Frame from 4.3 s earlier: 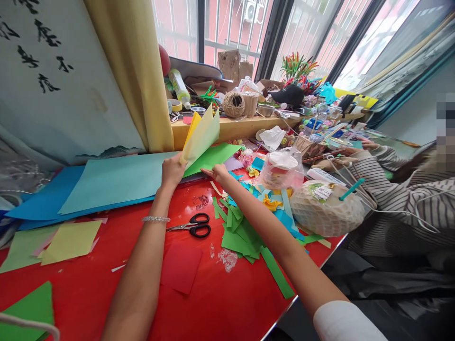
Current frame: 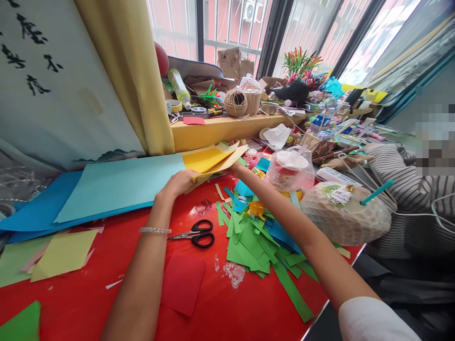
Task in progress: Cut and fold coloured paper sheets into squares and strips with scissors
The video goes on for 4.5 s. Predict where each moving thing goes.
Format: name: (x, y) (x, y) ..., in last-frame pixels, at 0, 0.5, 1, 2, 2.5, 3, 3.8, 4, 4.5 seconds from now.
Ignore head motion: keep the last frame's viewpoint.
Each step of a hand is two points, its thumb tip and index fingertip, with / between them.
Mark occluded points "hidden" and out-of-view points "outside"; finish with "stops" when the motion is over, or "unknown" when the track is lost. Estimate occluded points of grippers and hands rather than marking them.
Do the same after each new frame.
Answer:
bright yellow paper sheet: (206, 158) (205, 158) (202, 160) (199, 143) (198, 138) (204, 158) (204, 167) stops
cream paper sheets: (226, 162) (226, 162) (223, 166) (225, 161) (226, 158) (221, 169) (227, 181) stops
left hand: (198, 180)/(201, 182) (191, 178)/(204, 179) (194, 181)/(204, 182) (191, 174)/(193, 156) (179, 166)/(189, 151) (188, 178)/(204, 169) (178, 179)/(177, 156) (169, 178)/(170, 160) (169, 198)/(163, 176)

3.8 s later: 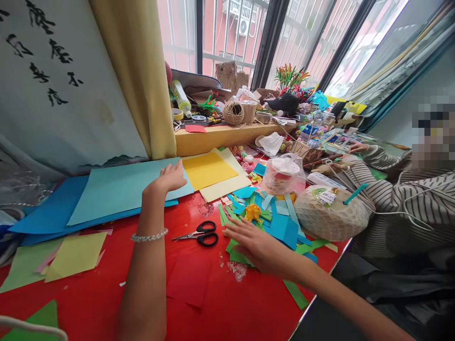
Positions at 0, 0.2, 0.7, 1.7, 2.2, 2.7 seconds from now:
light blue paper sheet: (128, 189) (128, 189) (128, 189) (120, 188) (126, 191) (125, 205)
red paper square: (188, 278) (188, 278) (188, 278) (188, 278) (188, 278) (184, 287)
left hand: (183, 183)/(181, 162) (174, 183)/(175, 166) (173, 201)/(167, 181) (164, 172)/(164, 169) (173, 199)/(166, 188) (169, 182)/(156, 171)
right hand: (236, 246)/(221, 232) (231, 269)/(216, 246) (253, 265)/(237, 244) (293, 307)/(264, 286) outside outside/(178, 280)

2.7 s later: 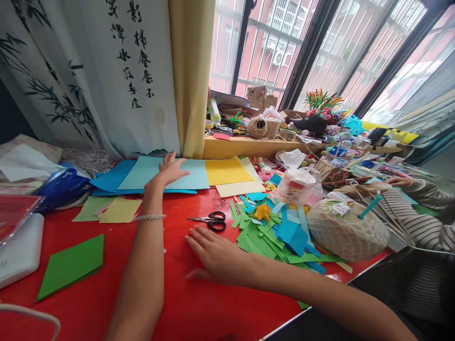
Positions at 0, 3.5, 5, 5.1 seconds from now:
red paper square: (192, 253) (128, 203) stops
pile of green paper strips: (263, 240) (263, 240) (263, 219) (264, 217)
left hand: (195, 169)/(187, 160) (251, 191)/(252, 194) (190, 178)/(188, 178) (189, 178)/(187, 176)
right hand: (186, 284)/(189, 242) (95, 241)/(99, 226) (248, 248)/(233, 230) (253, 241)/(236, 229)

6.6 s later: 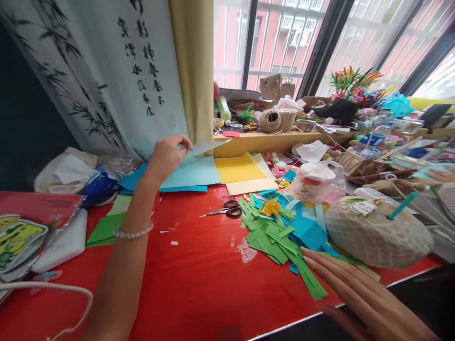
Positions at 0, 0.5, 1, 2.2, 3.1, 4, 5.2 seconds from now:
light blue paper sheet: (186, 152) (182, 279) (169, 271) (186, 241) (190, 235) stops
left hand: (186, 151)/(191, 149) (133, 277)/(138, 289) (124, 316)/(126, 325) (182, 222)/(179, 227) (186, 219)/(182, 221) stops
right hand: (322, 304)/(307, 264) outside outside/(213, 316) (226, 314)/(215, 288) (226, 310)/(221, 284) (225, 311)/(216, 290) (223, 319)/(217, 301)

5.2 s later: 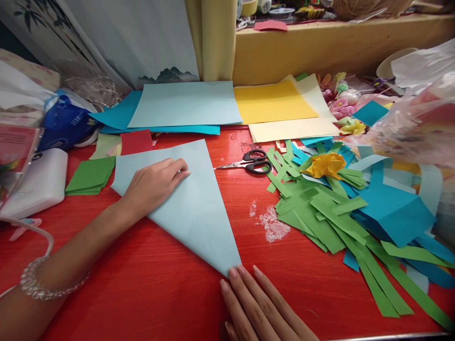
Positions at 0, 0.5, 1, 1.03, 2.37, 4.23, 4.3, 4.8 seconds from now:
light blue paper sheet: (192, 197) (191, 199) (189, 201) (188, 202) (161, 208) hidden hidden (190, 254)
black-handled scissors: (250, 163) (250, 163) (250, 163) (250, 163) (250, 163) (242, 163) (239, 163) (244, 238)
left hand: (187, 173)/(183, 173) (187, 174)/(183, 173) (187, 174)/(182, 173) (187, 173)/(182, 173) (122, 237)/(113, 207) unknown
right hand: (229, 321)/(222, 287) (231, 331)/(223, 289) (236, 331)/(231, 291) (235, 332)/(232, 291) outside/(228, 302) (255, 165)/(247, 161) (252, 165)/(246, 158) (230, 242)/(236, 223)

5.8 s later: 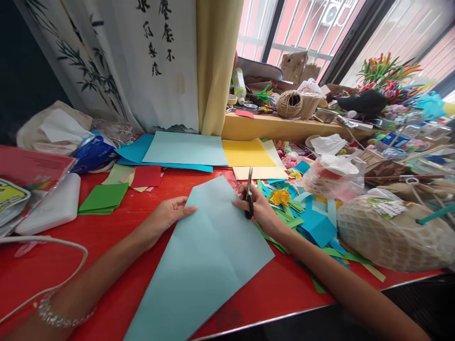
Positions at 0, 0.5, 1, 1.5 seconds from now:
light blue paper sheet: (203, 254) (192, 205) (180, 176) (187, 178)
black-handled scissors: (249, 196) (262, 189) (242, 226) (242, 228)
left hand: (201, 208)/(203, 204) (181, 196)/(182, 189) (162, 176)/(161, 165) (169, 181)/(168, 169)
right hand: (235, 201)/(241, 194) (247, 194)/(245, 186) (231, 239)/(225, 231) (228, 239)/(224, 232)

